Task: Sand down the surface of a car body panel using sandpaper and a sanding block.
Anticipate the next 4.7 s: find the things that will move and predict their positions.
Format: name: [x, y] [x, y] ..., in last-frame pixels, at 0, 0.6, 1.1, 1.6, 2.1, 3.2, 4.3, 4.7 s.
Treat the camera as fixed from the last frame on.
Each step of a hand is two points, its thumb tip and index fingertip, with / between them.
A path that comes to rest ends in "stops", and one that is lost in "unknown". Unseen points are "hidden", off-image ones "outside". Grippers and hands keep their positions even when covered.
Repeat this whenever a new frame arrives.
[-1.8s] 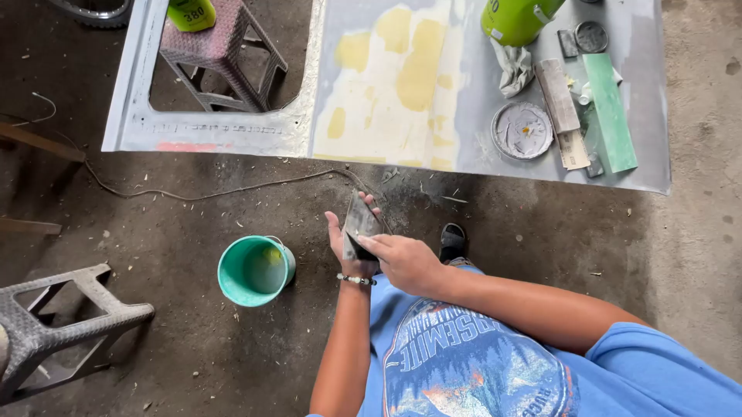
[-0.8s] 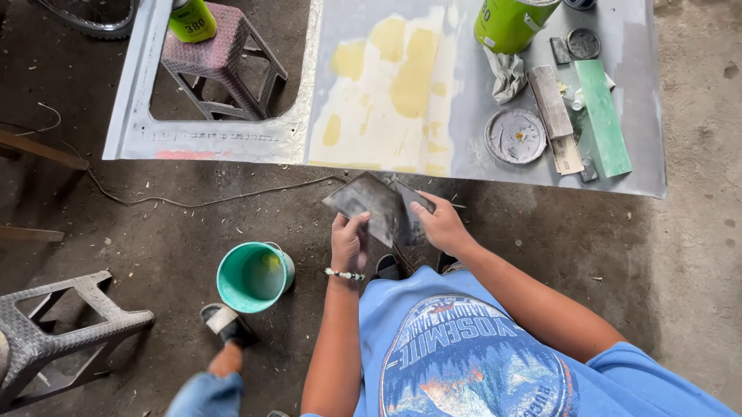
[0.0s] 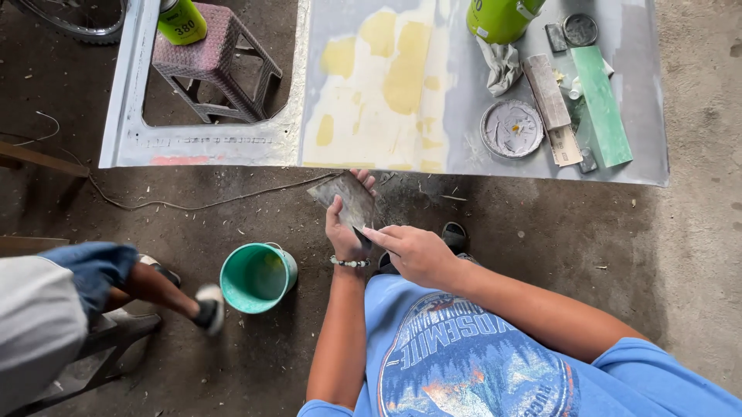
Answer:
mottled metal putty spreader: [348, 202] [362, 208] [374, 227] [401, 229] [445, 227] [481, 250] [448, 211] [432, 215]
gray metal putty spreader: [363, 239] [376, 244] [390, 224] [453, 221] [499, 247] [538, 236] [460, 229] [444, 248]
left hand: [338, 196]/[355, 170] [340, 203]/[373, 185] [359, 210]/[388, 196] [395, 210]/[398, 207] [435, 212]/[429, 204] [470, 228]/[496, 224] [408, 196]/[458, 187] [406, 197]/[437, 189]
right hand: [393, 252]/[364, 231] [394, 248]/[371, 231] [400, 220]/[386, 198] [469, 192]/[466, 198] [506, 236]/[514, 236] [557, 219]/[544, 221] [475, 233]/[457, 207] [460, 261]/[434, 234]

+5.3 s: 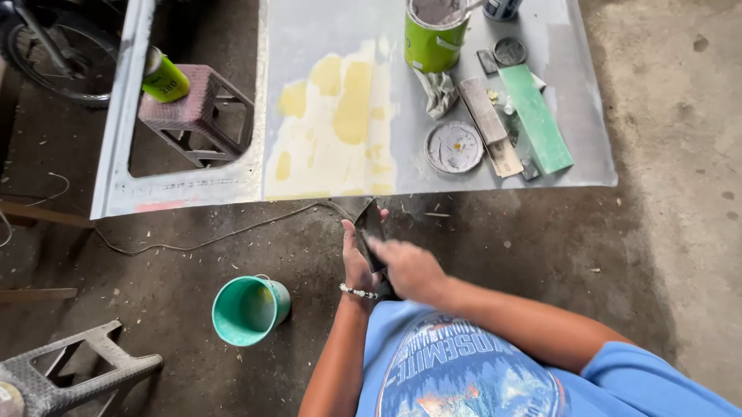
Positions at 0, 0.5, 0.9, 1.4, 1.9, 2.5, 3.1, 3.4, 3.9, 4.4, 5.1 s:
mottled metal putty spreader: [370, 229] [370, 231] [375, 231] [382, 233] [394, 239] [391, 248] [384, 237] [381, 235] [380, 238] [383, 231] [372, 232]
gray metal putty spreader: [374, 254] [377, 248] [392, 229] [396, 252] [410, 233] [418, 226] [375, 266] [369, 267] [368, 271] [369, 259] [355, 266]
left hand: [342, 221]/[377, 211] [351, 218]/[382, 212] [353, 212]/[378, 201] [359, 215]/[392, 209] [386, 238]/[392, 243] [352, 226]/[393, 216] [336, 225]/[391, 209] [329, 223]/[393, 210] [345, 219]/[395, 212] [347, 227]/[395, 216] [313, 228]/[379, 206]
right hand: [393, 265]/[369, 238] [392, 249]/[375, 228] [402, 235]/[391, 211] [417, 259]/[396, 233] [419, 228]/[408, 206] [418, 250]/[402, 225] [392, 286]/[369, 266] [387, 277]/[362, 261] [388, 282]/[362, 266] [383, 265]/[362, 246] [372, 276]/[345, 259]

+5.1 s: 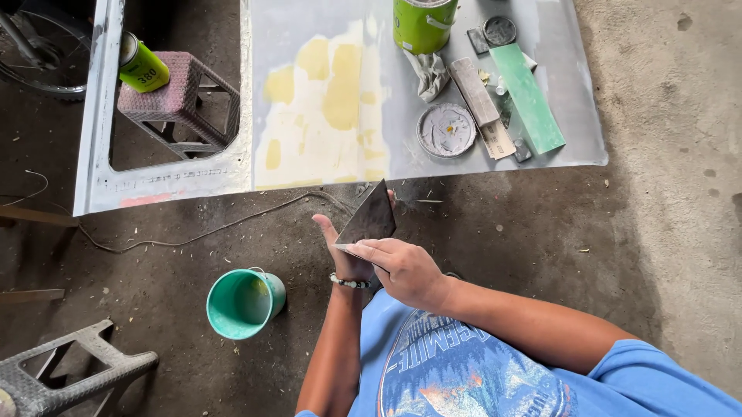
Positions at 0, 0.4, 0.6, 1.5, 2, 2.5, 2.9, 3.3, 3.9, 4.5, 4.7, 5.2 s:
mottled metal putty spreader: [371, 218] [366, 215] [365, 216] [370, 211] [371, 207] [362, 223] [352, 220] [344, 209] [335, 232] [340, 241] [335, 230] [336, 231]
gray metal putty spreader: [356, 253] [351, 249] [350, 249] [364, 239] [370, 235] [368, 211] [359, 218] [344, 233] [337, 235] [343, 226] [338, 246] [341, 223]
left hand: [312, 216]/[377, 191] [311, 214]/[374, 189] [309, 217]/[372, 192] [350, 224]/[378, 193] [356, 222]/[380, 190] [358, 223]/[368, 192] [345, 218]/[367, 189] [331, 217]/[354, 190] [329, 234]/[344, 207] [331, 238]/[346, 216] [325, 232]/[344, 209] [328, 228]/[347, 204]
right hand: [374, 262]/[346, 246] [370, 259]/[345, 243] [367, 261]/[341, 244] [384, 241]/[363, 224] [385, 238]/[364, 217] [376, 207]/[362, 188] [368, 213]/[353, 195] [356, 234]/[339, 215] [344, 234]/[331, 212] [347, 229]/[337, 212] [345, 247]/[332, 229] [348, 228]/[339, 205]

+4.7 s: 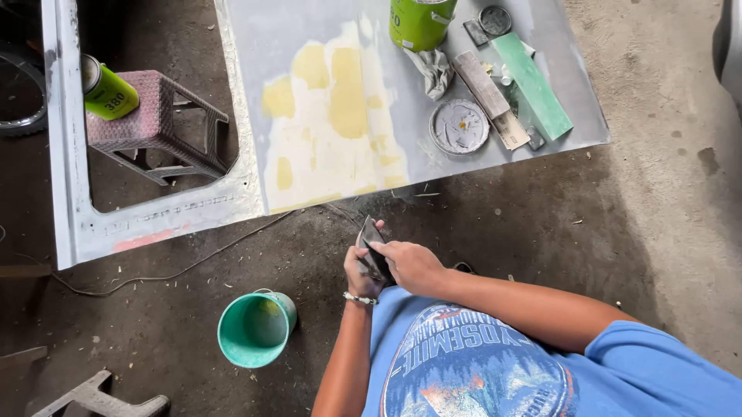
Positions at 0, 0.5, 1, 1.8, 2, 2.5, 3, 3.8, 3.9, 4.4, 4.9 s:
mottled metal putty spreader: [371, 244] [372, 246] [354, 257] [398, 236] [406, 221] [413, 170] [381, 159] [390, 161] [392, 158] [402, 151] [412, 148]
gray metal putty spreader: [381, 262] [380, 237] [392, 224] [450, 190] [447, 182] [434, 185] [395, 178] [394, 182] [395, 179] [405, 173] [411, 170]
left hand: [362, 248]/[375, 221] [365, 244]/[377, 216] [340, 235]/[351, 222] [356, 216]/[363, 220] [362, 219]/[372, 221] [380, 180]/[348, 174] [352, 169]/[315, 158] [341, 122]/[317, 99] [336, 115]/[309, 96] [368, 117]/[349, 91] [391, 159]/[384, 134]
right hand: [390, 263]/[372, 245] [389, 242]/[375, 219] [392, 217]/[398, 214] [444, 176]/[433, 162] [437, 168]/[430, 177] [422, 147]/[421, 154] [391, 137]/[393, 149] [407, 144]/[404, 152] [409, 142]/[405, 148] [423, 135]/[418, 142] [434, 132]/[428, 137]

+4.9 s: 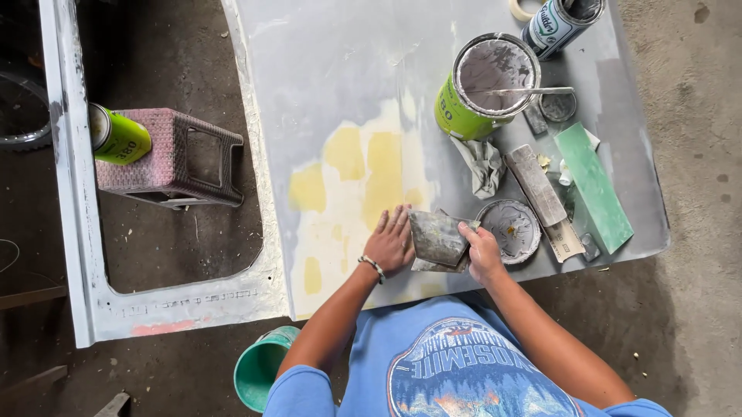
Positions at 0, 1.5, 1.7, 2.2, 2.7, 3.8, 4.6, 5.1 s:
mottled metal putty spreader: [438, 237] [447, 241] [445, 245] [439, 253] [429, 282] [430, 259] [392, 263] [389, 270]
gray metal putty spreader: [436, 264] [440, 268] [438, 272] [432, 280] [436, 303] [446, 258] [411, 295] [406, 295]
left hand: [414, 247]/[406, 215] [418, 270]/[411, 237] [421, 271]/[411, 232] [414, 313]/[424, 285] [402, 266]/[407, 244] [417, 279]/[424, 247] [385, 273]/[394, 237] [371, 281]/[381, 237]
right hand: [463, 224]/[455, 226] [475, 232]/[464, 232] [474, 238]/[465, 238] [466, 251]/[456, 248] [446, 257]/[437, 260] [460, 268]/[440, 244] [430, 305]/[407, 286] [424, 300]/[403, 280]

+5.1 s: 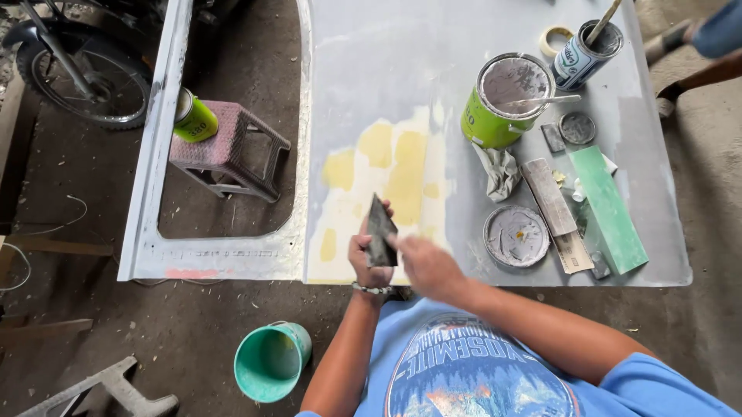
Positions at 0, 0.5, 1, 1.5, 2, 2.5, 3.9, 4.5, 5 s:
mottled metal putty spreader: [380, 231] [390, 242] [381, 232] [375, 243] [370, 263] [365, 237] [349, 249] [353, 252] [349, 256]
gray metal putty spreader: [391, 250] [398, 239] [385, 254] [377, 241] [370, 249] [396, 241] [356, 249] [361, 242] [358, 248]
left hand: [363, 234]/[379, 202] [376, 240]/[394, 213] [375, 238]/[389, 211] [365, 242]/[376, 212] [362, 258]/[370, 226] [359, 234]/[350, 214] [345, 251]/[353, 212] [352, 257]/[355, 210] [346, 260]/[355, 215]
right hand: [405, 259]/[390, 237] [406, 245]/[397, 220] [398, 257]/[384, 234] [385, 246]/[373, 219] [374, 249]/[367, 228] [400, 229]/[393, 229] [368, 258]/[353, 226] [370, 246]/[360, 217] [369, 256]/[357, 224]

